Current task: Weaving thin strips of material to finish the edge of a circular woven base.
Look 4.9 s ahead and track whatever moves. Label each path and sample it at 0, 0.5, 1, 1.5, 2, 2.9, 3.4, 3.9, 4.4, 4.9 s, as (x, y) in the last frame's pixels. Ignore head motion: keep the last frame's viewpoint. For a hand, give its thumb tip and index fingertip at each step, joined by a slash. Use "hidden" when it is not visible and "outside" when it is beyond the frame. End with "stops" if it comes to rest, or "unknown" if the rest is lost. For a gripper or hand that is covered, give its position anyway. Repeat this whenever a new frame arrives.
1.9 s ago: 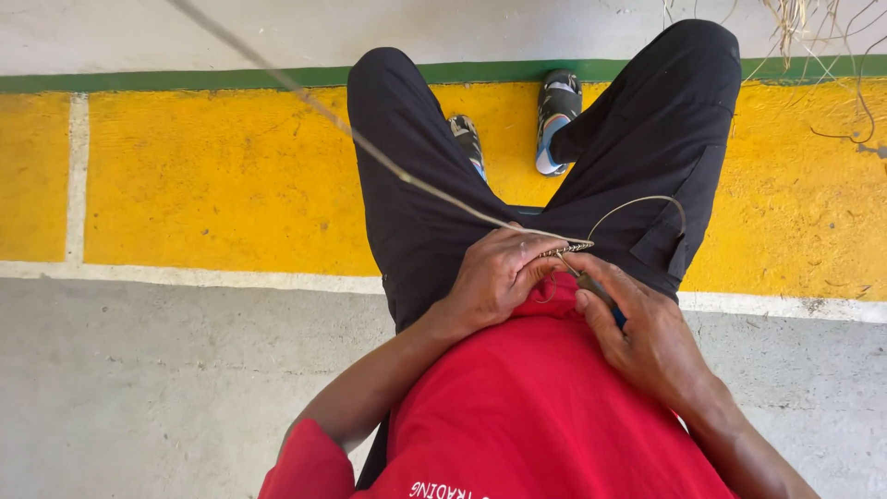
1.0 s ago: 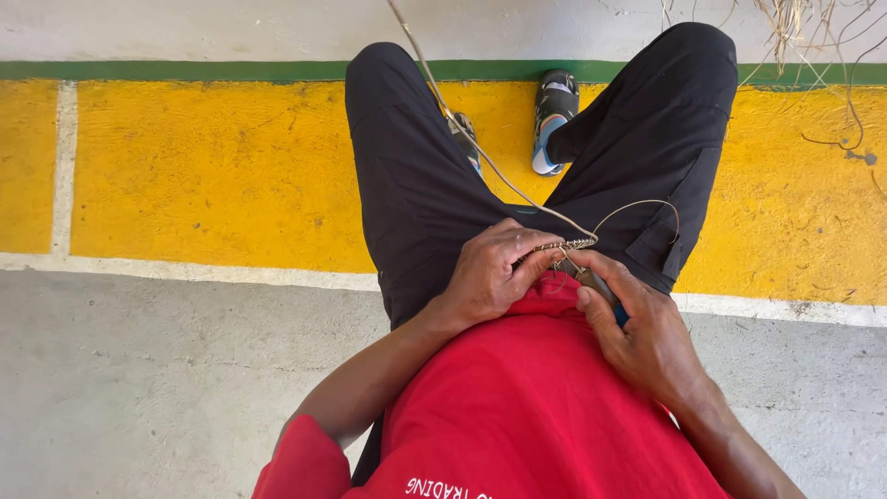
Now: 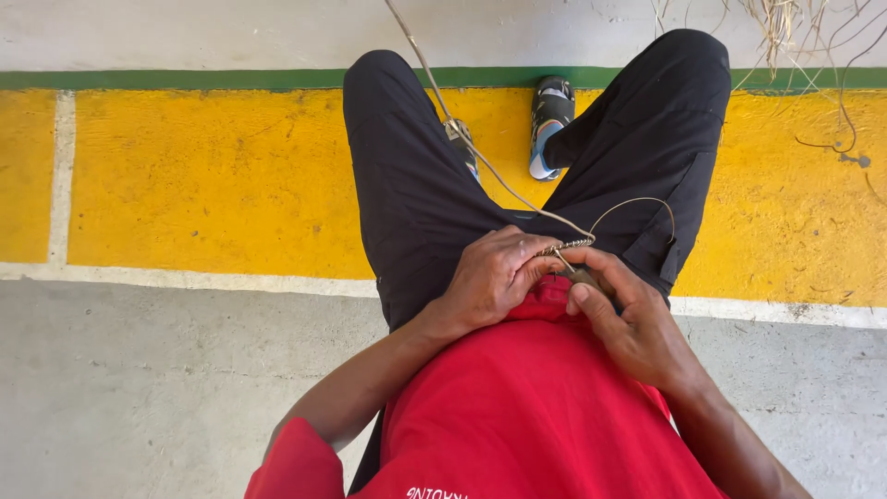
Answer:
round woven base: (561, 247) (563, 247) (566, 246) (569, 240) (556, 230) (528, 206) (557, 190) (543, 227) stops
blue-handled awl: (593, 286) (594, 290) (598, 293) (603, 285) (603, 277) (592, 305) stops
thin weaving strip: (640, 198) (640, 198) (640, 198) (640, 198) (640, 198) (640, 198) (508, 226) (621, 208) stops
left hand: (554, 267)/(558, 241) (550, 265)/(561, 239) (560, 263)/(566, 239) (564, 256)/(573, 235) (548, 234)/(548, 217) (491, 192)/(516, 183) (488, 200)/(475, 184) (536, 257)/(493, 269) (536, 226)/(531, 216) (539, 237)/(524, 227)
right hand: (577, 289)/(569, 256) (573, 293)/(574, 252) (579, 296)/(576, 252) (585, 287)/(580, 245) (588, 282)/(576, 241) (602, 260)/(609, 252) (587, 213)/(595, 198) (573, 256)/(570, 230) (568, 241)/(572, 225) (563, 245)/(568, 230)

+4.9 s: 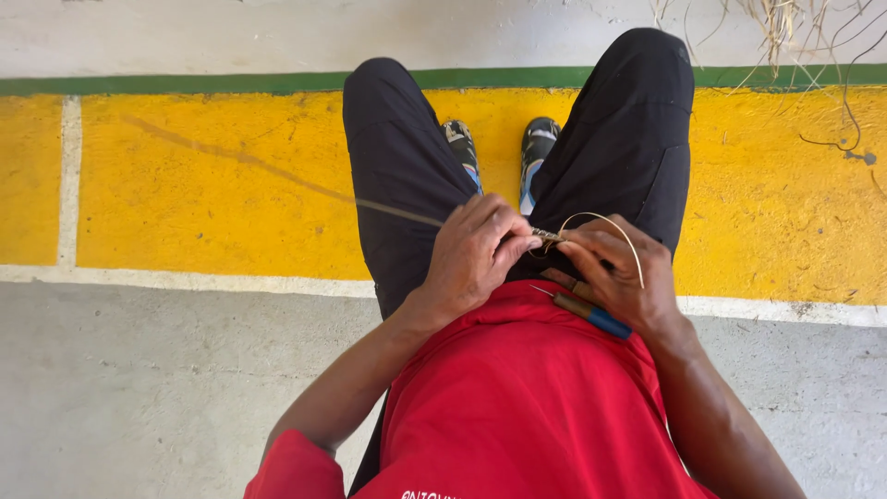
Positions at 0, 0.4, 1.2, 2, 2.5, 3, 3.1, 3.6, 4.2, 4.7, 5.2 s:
round woven base: (545, 237) (544, 245) (553, 246) (556, 253) (546, 245) stops
thin weaving strip: (611, 222) (611, 222) (611, 222) (622, 182) (595, 209) (595, 213) (596, 214) (595, 215) (598, 216) (594, 218) (590, 216)
left hand: (538, 241)/(523, 232) (538, 230)/(552, 228) (556, 223)/(557, 218) (549, 243)/(563, 236) (537, 228)/(564, 215) (541, 230)/(568, 217) (540, 233)/(567, 216) (538, 231)/(567, 217) (534, 231)/(565, 218) stops
right hand: (562, 249)/(567, 234) (568, 247)/(566, 238) (576, 240)/(567, 235) (607, 202)/(603, 218) (585, 251)/(584, 243) (575, 247)/(580, 242) (577, 240)/(582, 235) (579, 240)/(583, 238) (578, 239)/(585, 234) (575, 244)/(580, 239) (571, 241)/(576, 234)

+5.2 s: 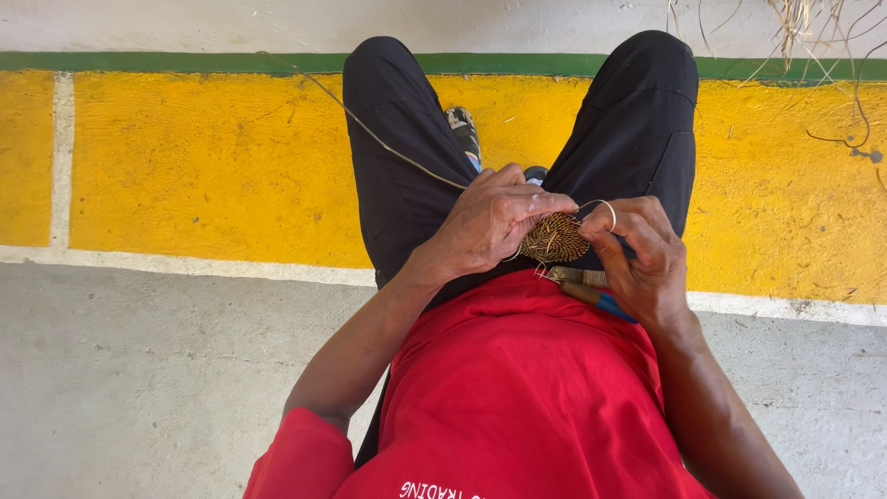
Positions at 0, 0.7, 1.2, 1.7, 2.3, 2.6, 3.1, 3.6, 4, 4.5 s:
thin weaving strip: (607, 205) (572, 255) (578, 216) (590, 188) (604, 215) (602, 211) (584, 228) (569, 221) (622, 201) (584, 195)
left hand: (538, 220)/(573, 204) (550, 240)/(583, 233) (561, 232)/(561, 224) (551, 226)/(562, 221) (544, 223)/(570, 213) (543, 221)/(575, 213) (554, 222)/(579, 211) (553, 228)/(575, 227) (560, 220)/(560, 212) (554, 222)/(562, 221)
right hand: (583, 231)/(589, 224) (572, 220)/(566, 221) (576, 191)/(590, 209) (592, 147)/(597, 178) (582, 246)/(589, 236) (581, 241)/(585, 233) (571, 238)/(570, 224) (580, 200)/(576, 197) (581, 199)/(572, 199) (594, 167)/(594, 179)

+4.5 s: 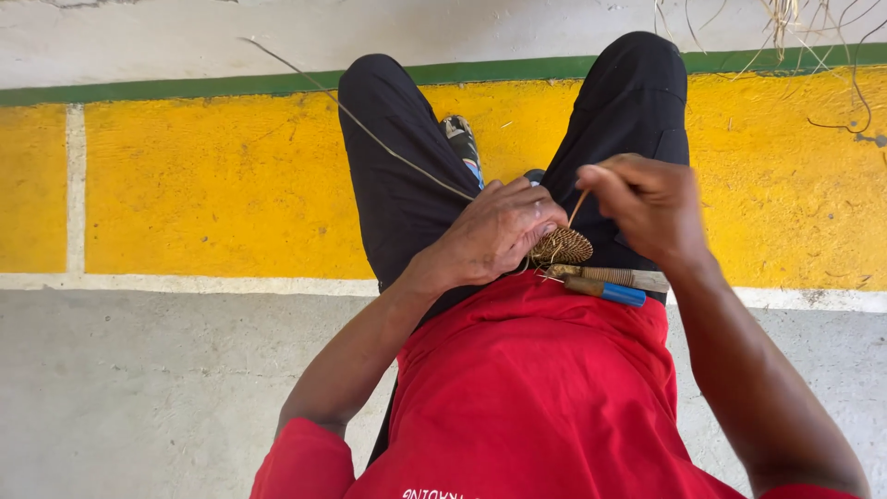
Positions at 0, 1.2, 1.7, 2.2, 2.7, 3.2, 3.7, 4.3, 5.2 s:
thin weaving strip: (579, 202) (579, 234) (561, 257) (604, 215) (577, 220) (576, 249) (601, 218) (596, 220) (562, 253)
left hand: (553, 230)/(560, 229) (550, 232)/(574, 223) (547, 248)/(576, 239) (555, 238)/(558, 229) (550, 246)/(563, 243) (548, 238)/(570, 227) (556, 234)/(574, 224) (554, 232)/(574, 223) (545, 249)/(573, 235)
right hand: (589, 175)/(590, 187) (572, 242)/(568, 229) (570, 234)/(564, 226) (576, 214)/(575, 211) (575, 188)/(592, 202) (582, 286)/(574, 268) (598, 235)/(599, 227) (589, 236)/(590, 229) (570, 231)/(566, 218)

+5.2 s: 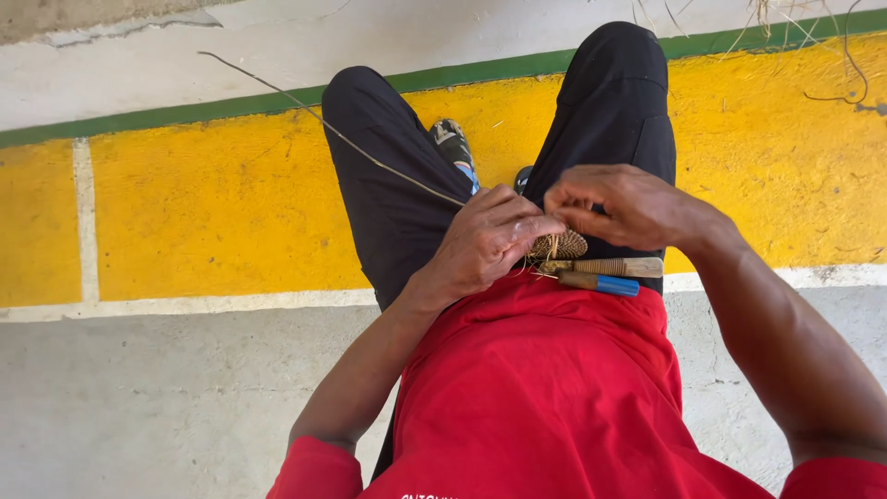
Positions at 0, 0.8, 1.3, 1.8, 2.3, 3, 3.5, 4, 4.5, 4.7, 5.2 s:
round woven base: (557, 245) (561, 248) (556, 245) (557, 249) (561, 248) (563, 251) (562, 253) (558, 253) (536, 259) stops
thin weaving strip: (553, 243) (579, 187) (574, 224) (574, 225) (563, 240) (573, 200) (563, 222) (551, 226) stops
left hand: (535, 240)/(561, 224) (552, 242)/(552, 232) (545, 231)/(564, 221) (551, 232)/(570, 221) (548, 234)/(570, 223) (542, 242)/(562, 230) (542, 244)/(550, 233) (549, 246)/(551, 234) (510, 274)/(513, 258) (513, 277)/(514, 263) (525, 283)/(504, 269)
right hand: (559, 219)/(554, 207) (574, 198)/(583, 224) (588, 245)/(584, 233) (581, 244)/(591, 232) (586, 205)/(588, 200) (597, 178)/(589, 176) (565, 191)/(598, 209) (578, 255)/(584, 226) (566, 277)/(560, 259) (565, 281)/(561, 262) (570, 282)/(564, 267)

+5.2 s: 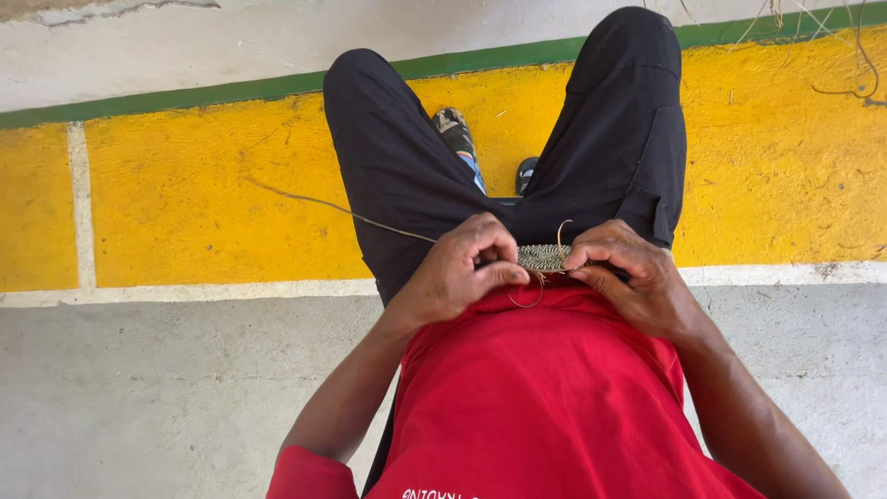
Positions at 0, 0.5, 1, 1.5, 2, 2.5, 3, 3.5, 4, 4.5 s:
round woven base: (542, 258) (542, 253) (546, 252) (560, 249) (566, 244) (560, 244) (563, 245) (564, 256) (563, 265) (542, 259)
thin weaving strip: (560, 231) (560, 231) (560, 231) (560, 231) (578, 197) hidden hidden hidden (565, 238) (565, 238)
left hand: (530, 279)/(509, 264) (546, 257)/(509, 252) (552, 257)/(516, 248) (547, 241)/(555, 230) (550, 240)/(559, 227) (546, 234)/(576, 227) (555, 235)/(579, 222) (545, 245)/(585, 238) (537, 262)/(570, 257) (540, 274)/(515, 259)
right hand: (576, 277)/(570, 263) (574, 263)/(573, 252) (577, 266)/(574, 254) (596, 223)/(590, 218) (586, 206)/(586, 234) (584, 263)/(587, 243) (595, 248)/(601, 242) (595, 227)/(591, 216) (588, 195)/(584, 190) (565, 282)/(569, 265)

